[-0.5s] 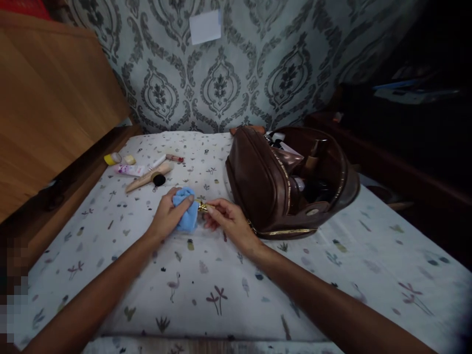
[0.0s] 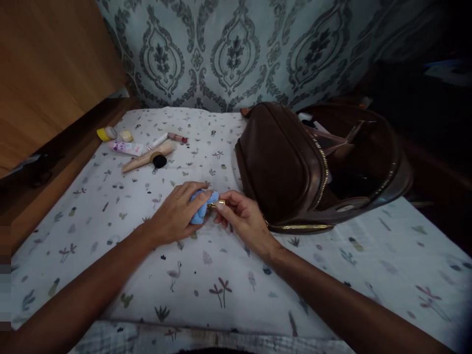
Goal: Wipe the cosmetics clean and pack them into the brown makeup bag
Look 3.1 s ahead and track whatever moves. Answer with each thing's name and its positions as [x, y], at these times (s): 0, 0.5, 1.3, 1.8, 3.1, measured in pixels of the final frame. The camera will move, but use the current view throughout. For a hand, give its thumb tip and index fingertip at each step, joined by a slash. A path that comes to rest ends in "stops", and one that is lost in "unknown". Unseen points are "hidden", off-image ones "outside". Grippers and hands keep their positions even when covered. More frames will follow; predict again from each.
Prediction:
blue cloth: [202, 205] [196, 211] [202, 214] [201, 211] [206, 218]
gold cosmetic tube: [215, 205] [208, 209] [214, 212] [214, 209] [218, 216]
left hand: [203, 210]/[209, 196] [205, 217]/[197, 214] [209, 218]/[200, 215] [209, 217]/[201, 212] [215, 222]/[213, 215]
right hand: [215, 201]/[214, 203] [215, 203]/[211, 207] [217, 206]/[215, 193] [219, 208]/[216, 191] [223, 203]/[216, 199]

